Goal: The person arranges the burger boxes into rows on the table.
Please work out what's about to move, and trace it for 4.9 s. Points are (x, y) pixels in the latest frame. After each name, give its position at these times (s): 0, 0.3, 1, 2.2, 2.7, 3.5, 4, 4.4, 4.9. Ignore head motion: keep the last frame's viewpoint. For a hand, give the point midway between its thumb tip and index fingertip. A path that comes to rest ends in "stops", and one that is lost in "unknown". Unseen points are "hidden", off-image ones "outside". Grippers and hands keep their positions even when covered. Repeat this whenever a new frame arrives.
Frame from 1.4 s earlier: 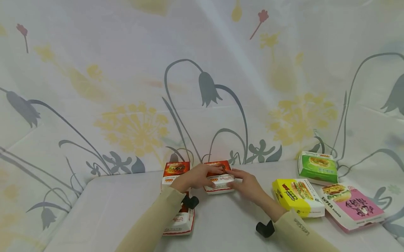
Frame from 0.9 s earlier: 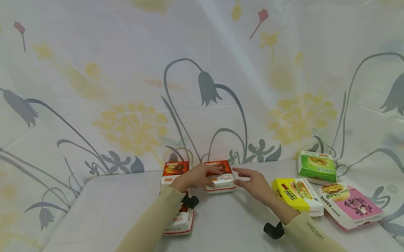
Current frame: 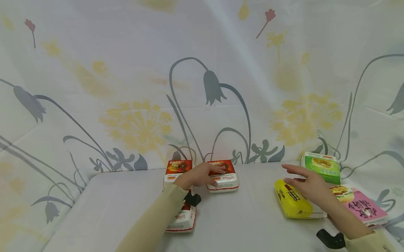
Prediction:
yellow and white burger box: (300, 198) (300, 198) (300, 198) (268, 210) (253, 210) (236, 209) (232, 210) stops
left hand: (224, 178) (224, 178) (224, 179) (224, 178) (224, 177) (225, 175) (225, 175) (225, 182) (224, 198)
right hand: (283, 171) (299, 172) (298, 183) (266, 197) (252, 196) (236, 195) (232, 196) stops

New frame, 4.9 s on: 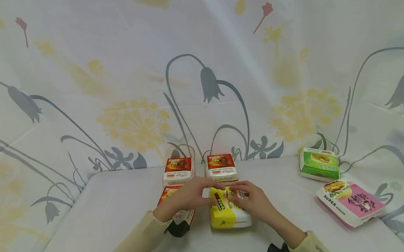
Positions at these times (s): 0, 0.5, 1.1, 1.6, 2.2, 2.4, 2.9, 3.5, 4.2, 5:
left hand: (223, 196) (221, 217) (220, 212) (219, 207) (227, 209) (228, 209) (227, 207) (230, 209) stops
right hand: (230, 192) (230, 193) (233, 193) (237, 198) (237, 203) (239, 206) (238, 204) (236, 207) (283, 171) (329, 149)

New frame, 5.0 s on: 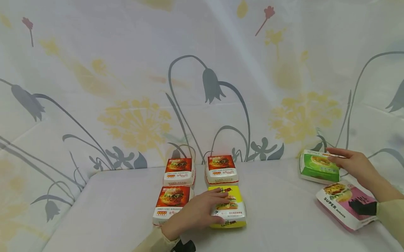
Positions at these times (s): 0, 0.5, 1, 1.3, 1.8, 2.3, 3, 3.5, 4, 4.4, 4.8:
green and white burger box: (320, 167) (315, 167) (311, 168) (303, 169) (286, 172) (275, 175) (268, 174) stops

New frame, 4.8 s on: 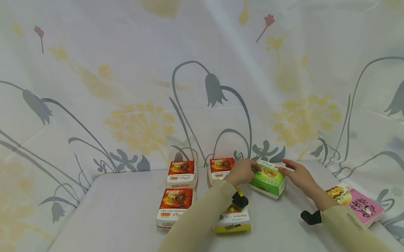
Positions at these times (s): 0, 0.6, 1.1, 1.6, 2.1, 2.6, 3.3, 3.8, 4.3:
left hand: (257, 174) (259, 174) (262, 181) (264, 180) (265, 181) (264, 180) (262, 179) (261, 176) (261, 176)
right hand: (280, 163) (280, 169) (279, 171) (275, 174) (275, 173) (277, 180) (274, 178) (270, 178) (269, 176)

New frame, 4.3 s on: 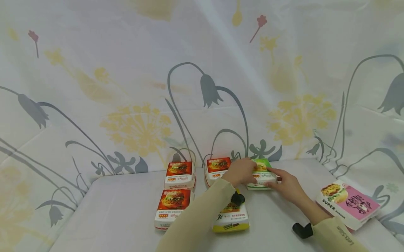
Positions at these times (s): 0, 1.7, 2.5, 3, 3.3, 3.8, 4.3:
pink and white burger box: (348, 203) (348, 203) (328, 205) (317, 205) (307, 206) (296, 207) (288, 206)
right hand: (267, 175) (359, 180) unknown

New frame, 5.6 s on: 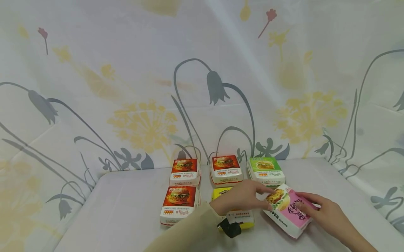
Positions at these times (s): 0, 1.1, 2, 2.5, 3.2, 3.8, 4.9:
pink and white burger box: (288, 209) (288, 208) (288, 210) (287, 213) (290, 218) (290, 216) (284, 209)
left hand: (276, 200) (277, 202) (279, 208) (277, 208) (275, 205) stops

